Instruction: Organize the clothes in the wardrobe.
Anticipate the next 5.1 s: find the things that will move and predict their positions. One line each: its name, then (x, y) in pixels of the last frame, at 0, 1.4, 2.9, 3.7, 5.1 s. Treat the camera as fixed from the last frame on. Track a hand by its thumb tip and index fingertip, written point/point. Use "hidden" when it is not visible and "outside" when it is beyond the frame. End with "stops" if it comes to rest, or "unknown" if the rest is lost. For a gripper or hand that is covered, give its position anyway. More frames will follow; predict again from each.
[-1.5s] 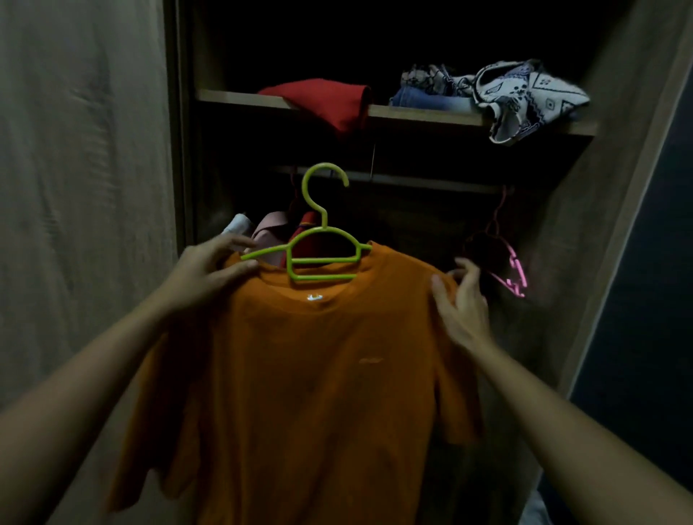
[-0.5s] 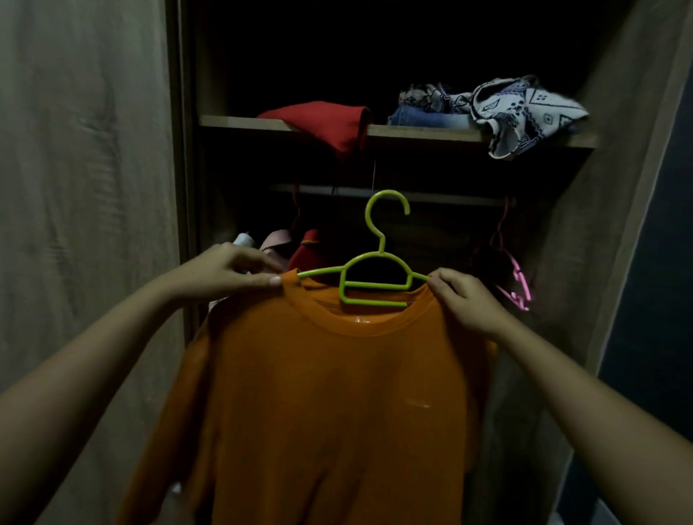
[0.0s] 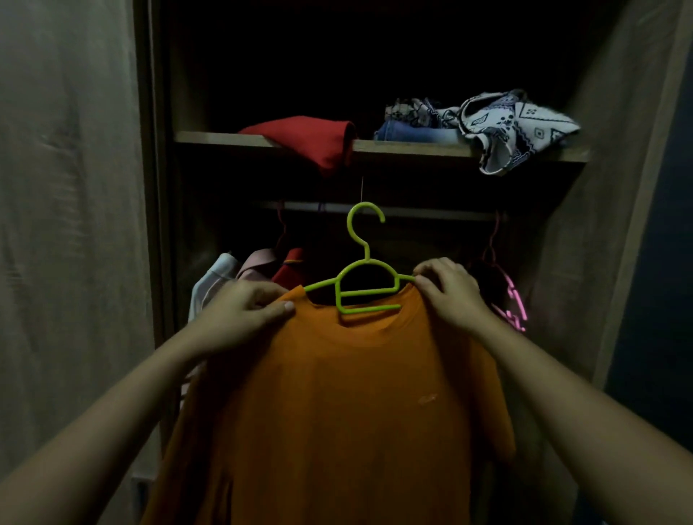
orange T-shirt: (346, 417) (431, 460) stops
lime green hanger: (367, 278) (380, 250) stops
red polo shirt with white trim: (311, 139) (311, 139) (385, 80) (505, 487) outside
left hand: (292, 305)/(300, 302) (334, 202)/(335, 182) outside (454, 248)/(447, 250) (326, 344)/(321, 349)
right hand: (417, 276)/(411, 273) (368, 201)/(371, 212) outside (606, 323)/(594, 280) (470, 446)/(454, 438)

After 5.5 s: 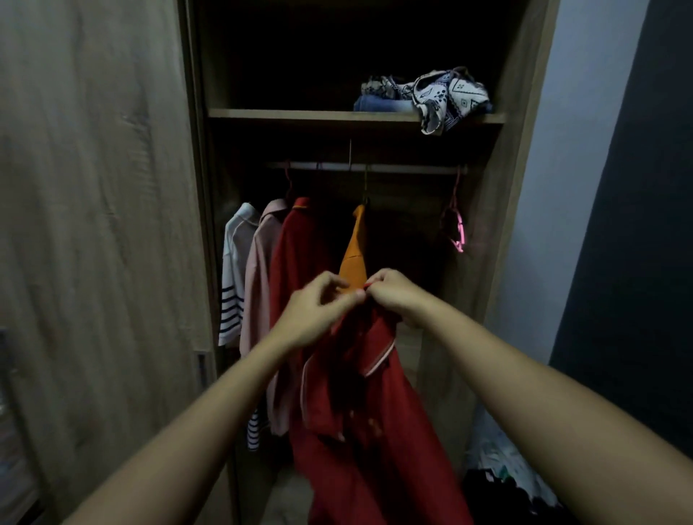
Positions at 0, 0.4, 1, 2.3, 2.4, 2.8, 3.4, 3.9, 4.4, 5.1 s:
red polo shirt with white trim: (368, 417) (394, 438) (390, 432) (432, 332) (430, 335) (434, 321) (431, 364) (404, 352) (376, 369) (378, 383)
pink hanger: (457, 224) (457, 224) (457, 224) (450, 213) (440, 213) (422, 199) (349, 241) (336, 262) (336, 247) (381, 279)
left hand: (362, 309)/(352, 299) (307, 331)/(326, 324) (328, 310)/(336, 321) (460, 214)/(458, 212) (444, 212)/(445, 210) (427, 204)/(432, 199) (303, 248)/(305, 249) (283, 266)/(289, 258) (298, 268)/(297, 250) (285, 328)/(294, 320)
right hand: (367, 293)/(361, 291) (448, 330)/(427, 319) (473, 356)/(441, 338) (466, 277)/(444, 263) (464, 278)/(442, 263) (458, 281)/(443, 264) (446, 281)/(440, 254) (400, 260)/(385, 241) (352, 214)/(364, 210) (410, 255)/(411, 244)

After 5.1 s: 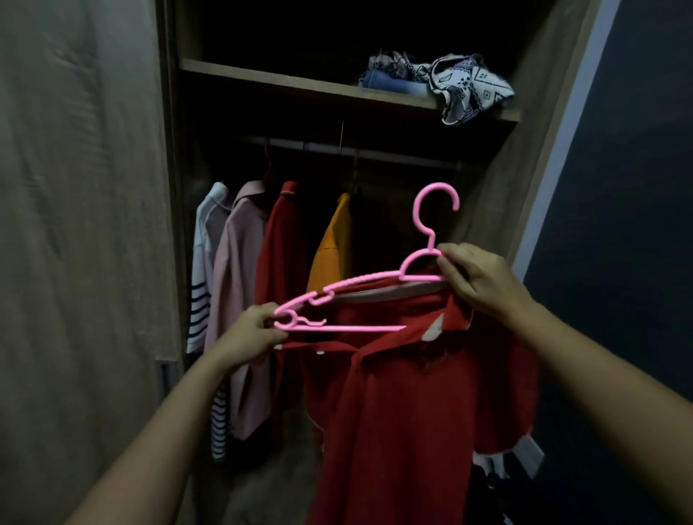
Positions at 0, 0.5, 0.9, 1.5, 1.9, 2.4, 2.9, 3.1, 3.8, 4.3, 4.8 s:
red polo shirt with white trim: (406, 401) (376, 402) (388, 412) (337, 384) (329, 381) (357, 350) (392, 299) (403, 280) (384, 266) (391, 186) (391, 186)
pink hanger: (417, 287) (403, 275) (409, 266) (365, 236) (368, 247) (372, 244) (406, 210) (406, 195) (394, 191) stops
black-and-white patterned shorts: (460, 84) (460, 84) (460, 84) (460, 84) (460, 84) (460, 84) (460, 84) (460, 84) (460, 84) (460, 84) (473, 79)
left hand: (288, 338)/(296, 328) (301, 283)/(310, 263) (322, 279)/(312, 244) (279, 233)/(287, 214) (286, 239)/(289, 224) (316, 239)/(321, 225) (395, 248)/(391, 219) (408, 246)/(405, 210) (406, 230)/(392, 203) (358, 100)/(343, 81) (364, 106)/(346, 61)
right hand: (443, 259)/(436, 246) (425, 250)/(428, 250) (428, 241)/(423, 245) (465, 251)/(452, 277) (428, 257)/(426, 274) (447, 247)/(441, 247) (392, 207)/(392, 212) (392, 195)/(391, 196) (388, 195)/(384, 201) (395, 62)/(399, 52) (413, 50)/(413, 36)

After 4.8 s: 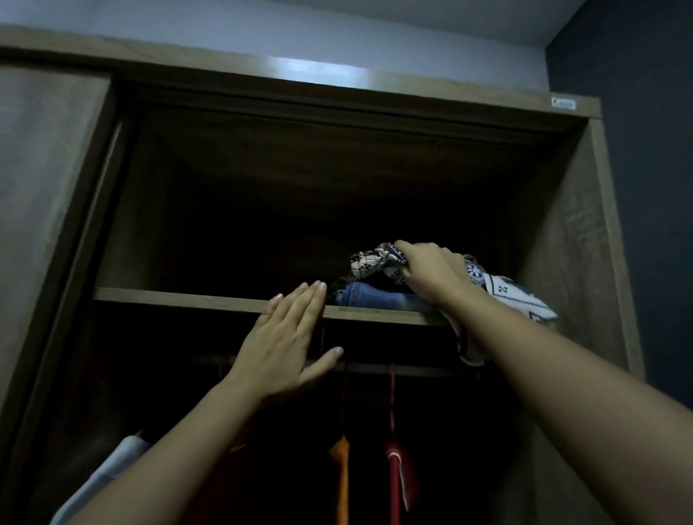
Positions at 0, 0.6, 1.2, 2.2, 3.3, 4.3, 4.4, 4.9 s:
black-and-white patterned shorts: (476, 287) (466, 268) (468, 269) (506, 329) (498, 245) (509, 330) (502, 333) (488, 306)
left hand: (343, 334)/(318, 279) (377, 311)/(364, 261) (372, 287)/(378, 274) (369, 286)/(363, 273) (371, 289)/(363, 286) (399, 283)/(378, 280) (395, 291)/(380, 288) (393, 293)/(384, 284)
right hand: (399, 261)/(396, 248) (436, 225)/(432, 218) (442, 219)/(442, 217) (451, 288)/(436, 257) (459, 186)/(461, 160) (427, 277)/(443, 274) (419, 286)/(431, 272) (454, 174)/(467, 178)

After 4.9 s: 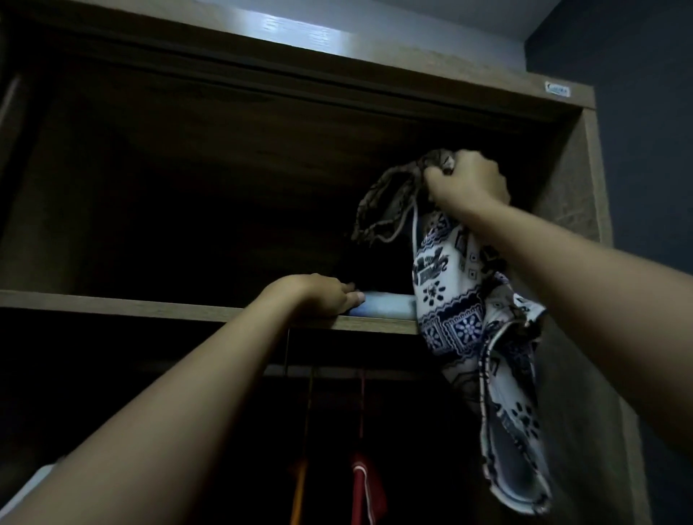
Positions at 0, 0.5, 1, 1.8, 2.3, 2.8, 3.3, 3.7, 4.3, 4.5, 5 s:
black-and-white patterned shorts: (466, 308) (515, 316) (527, 328) outside hidden hidden hidden hidden hidden hidden hidden
left hand: (364, 293)/(355, 282) (363, 291)/(353, 281) (427, 201)/(404, 166) (327, 203)/(322, 173) unknown
right hand: (434, 161)/(448, 166) (471, 143)/(483, 131) (479, 107)/(483, 94) (595, 264)/(624, 287) unknown

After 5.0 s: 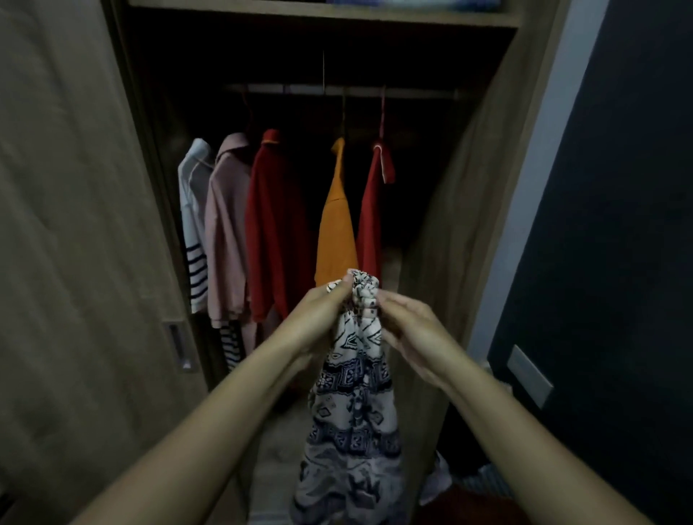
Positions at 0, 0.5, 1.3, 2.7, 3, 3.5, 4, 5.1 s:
black-and-white patterned shorts: (352, 401) (349, 389) (385, 391) (304, 393) (329, 403) (360, 439) (357, 442) (349, 345)
left hand: (354, 279)/(372, 292) (343, 303)/(360, 279) (377, 297)/(368, 283) (170, 291)/(177, 307) (266, 346)/(265, 340) (355, 377)/(351, 359) (360, 376)/(355, 355) (292, 309)/(295, 301)
right hand: (376, 299)/(357, 294) (369, 314)/(390, 267) (386, 319)/(402, 282) (463, 351)/(443, 366) (414, 344)/(398, 354) (369, 353)/(368, 359) (405, 340)/(358, 362) (404, 266)/(402, 258)

